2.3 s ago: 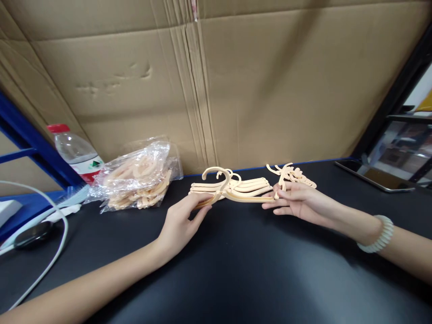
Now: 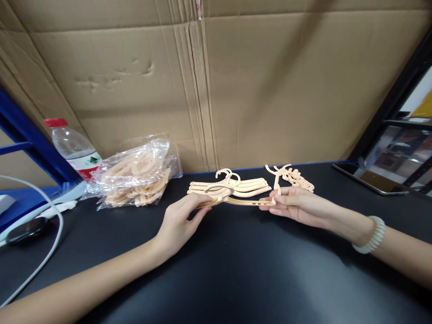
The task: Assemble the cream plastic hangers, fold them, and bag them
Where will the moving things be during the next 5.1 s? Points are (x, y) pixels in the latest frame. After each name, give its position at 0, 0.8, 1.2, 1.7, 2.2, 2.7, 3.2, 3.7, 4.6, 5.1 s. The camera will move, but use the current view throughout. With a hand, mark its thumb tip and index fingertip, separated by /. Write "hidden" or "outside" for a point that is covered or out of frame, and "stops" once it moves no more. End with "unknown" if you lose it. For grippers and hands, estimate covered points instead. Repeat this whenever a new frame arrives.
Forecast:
cream plastic hanger body: (223, 198) (225, 193) (223, 185) (219, 199) (226, 221) (230, 232) stops
cream plastic hanger body: (231, 191) (231, 191) (231, 191) (231, 191) (231, 191) (231, 191) (231, 191) (232, 192) (212, 180) (221, 191)
small cream hanger end piece: (277, 184) (282, 179) (298, 173) (309, 194) (310, 225) (319, 233) stops
small cream hanger end piece: hidden hidden hidden hidden hidden hidden (305, 181) (304, 177) (288, 165) (292, 176)
left hand: (208, 207)/(213, 203) (210, 209)/(213, 201) (211, 208)/(213, 198) (201, 218)/(205, 214) (203, 228)/(204, 230) (202, 238)/(204, 239) (205, 204)/(208, 197) (212, 196)/(211, 197) (198, 205)/(200, 197) (200, 210)/(203, 202)
right hand: (272, 195)/(270, 199) (272, 195)/(273, 196) (275, 186)/(275, 189) (293, 186)/(289, 184) (294, 215)/(294, 212) (302, 221)/(301, 217) (299, 175)/(297, 175) (301, 179)/(296, 181) (297, 164)/(290, 167) (279, 190)/(279, 188)

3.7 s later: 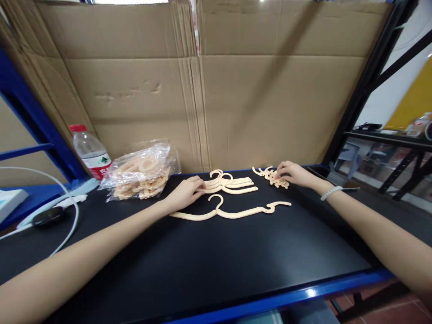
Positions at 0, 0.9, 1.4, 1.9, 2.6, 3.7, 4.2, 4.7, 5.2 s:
cream plastic hanger body: (222, 188) (205, 177) (211, 185) (213, 191) (214, 192) (210, 176) (218, 221) (219, 216) (219, 208)
small cream hanger end piece: (281, 177) (263, 165) (264, 173) (261, 177) (259, 179) (272, 174) (278, 211) (278, 209) (274, 202)
left hand: (204, 191)/(204, 192) (193, 195)/(195, 189) (194, 198)/(197, 193) (195, 200)/(198, 195) (195, 200)/(198, 196) (188, 191)/(186, 192) (193, 224)/(190, 230) (193, 220)/(197, 220) (195, 214)/(200, 212)
right hand: (279, 178)/(275, 181) (268, 164)/(266, 167) (255, 183)/(256, 183) (255, 186)/(259, 188) (253, 190)/(255, 190) (272, 172)/(273, 171) (277, 211)/(278, 208) (277, 212)/(278, 209) (273, 204)/(275, 201)

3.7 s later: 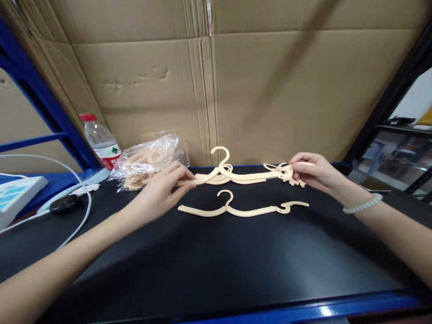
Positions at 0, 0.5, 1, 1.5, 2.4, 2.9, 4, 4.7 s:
cream plastic hanger body: (220, 169) (227, 217) (228, 211) (228, 203) stops
cream plastic hanger body: (229, 179) (229, 179) (229, 179) (229, 179) (229, 179) (229, 179) (231, 180) (222, 170)
small cream hanger end piece: (290, 170) (291, 210) (292, 208) (289, 200) (287, 203) stops
small cream hanger end piece: hidden hidden hidden hidden (293, 179) (294, 177) (294, 166) (289, 156)
left hand: (196, 185)/(195, 186) (201, 220)/(199, 226) (202, 215)/(206, 215) (203, 208)/(209, 207) (206, 209)/(212, 203) (205, 208)/(211, 206) (212, 182)/(213, 181) (204, 182)/(203, 181)
right hand: (290, 167)/(290, 166) (293, 210)/(293, 207) (293, 211)/(292, 208) (288, 203)/(289, 199) (283, 182)/(282, 181) (284, 183)/(282, 182) (296, 157)/(291, 158) (292, 154)/(284, 156)

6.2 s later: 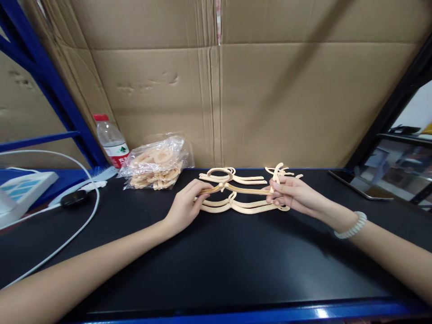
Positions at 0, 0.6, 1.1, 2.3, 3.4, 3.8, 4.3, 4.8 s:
cream plastic hanger body: (224, 185) (227, 180) (217, 171) (229, 210) (232, 205) stops
small cream hanger end piece: (277, 176) (284, 173) (285, 169) (287, 210) (290, 201) stops
small cream hanger end piece: hidden hidden hidden hidden (300, 185) (300, 185) (299, 183) (300, 170)
left hand: (206, 193)/(213, 190) (209, 196)/(215, 191) (204, 191)/(210, 183) (205, 215)/(206, 217) (212, 209)/(216, 207) (207, 201)/(210, 198) (209, 194)/(211, 190) (213, 182)/(216, 181)
right hand: (270, 183)/(273, 187) (270, 184)/(275, 186) (281, 173)/(281, 171) (292, 208)/(289, 209) (290, 180)/(289, 180) (297, 177)/(297, 177) (293, 185)/(293, 185) (301, 164)/(299, 167)

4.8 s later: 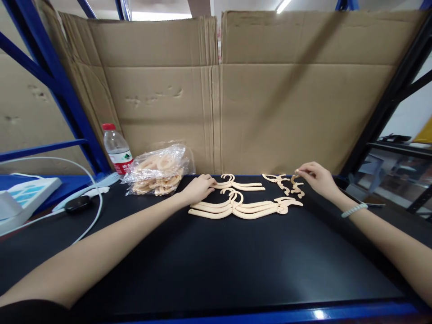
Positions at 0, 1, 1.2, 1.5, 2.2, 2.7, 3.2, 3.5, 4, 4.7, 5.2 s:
cream plastic hanger body: (230, 184) (221, 181) (224, 188) (224, 188) (227, 191) (226, 189) (222, 181) (215, 173) (231, 214) (230, 210) (230, 208)
small cream hanger end piece: (296, 176) (271, 178) (270, 172) (280, 180) (275, 183) (277, 182) (284, 183) (280, 180) (288, 204) (288, 209) (287, 209)
left hand: (213, 188)/(216, 187) (206, 197)/(210, 192) (206, 199)/(211, 196) (205, 199)/(210, 197) (206, 201)/(211, 198) (206, 200)/(211, 198) (206, 199)/(211, 196) (201, 192)/(205, 188) (203, 211)/(205, 217) (209, 214)/(207, 218) (208, 213)/(211, 212)
right hand: (297, 170)/(296, 174) (274, 180)/(272, 180) (270, 187)/(275, 183) (270, 188)/(273, 187) (269, 195)/(273, 196) (267, 194)/(271, 194) (270, 190)/(272, 190) (283, 177)/(278, 176) (292, 206)/(290, 205) (287, 210)/(288, 209) (285, 202)/(286, 201)

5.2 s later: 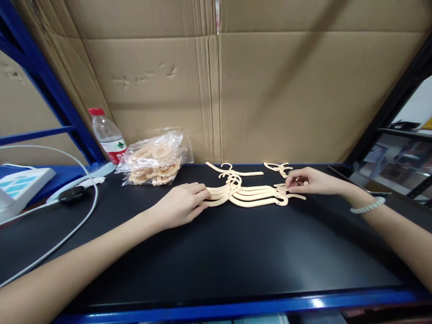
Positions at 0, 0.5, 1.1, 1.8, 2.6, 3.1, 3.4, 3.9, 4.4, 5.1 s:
cream plastic hanger body: (230, 172) (230, 172) (230, 172) (231, 173) (227, 165) (238, 163) (231, 181) (226, 186) (227, 189) (221, 187)
small cream hanger end piece: hidden (301, 179) (296, 177) (312, 155) (295, 160) (300, 147) (291, 168) (284, 181) (280, 182) (286, 180)
left hand: (207, 203)/(210, 202) (204, 195)/(206, 196) (206, 200)/(210, 201) (219, 170)/(225, 165) (216, 164)/(219, 164) (224, 171)/(225, 169) (216, 197)/(222, 189) (215, 199)/(219, 197) (216, 200)/(219, 198) (216, 197)/(219, 191)
right hand: (287, 192)/(288, 191) (299, 172)/(299, 174) (290, 177)/(291, 179) (318, 149)/(313, 148) (295, 157)/(292, 159) (289, 161)/(294, 156) (273, 178)/(277, 175) (274, 192)/(277, 192) (273, 199)/(275, 193) (269, 192)/(274, 189)

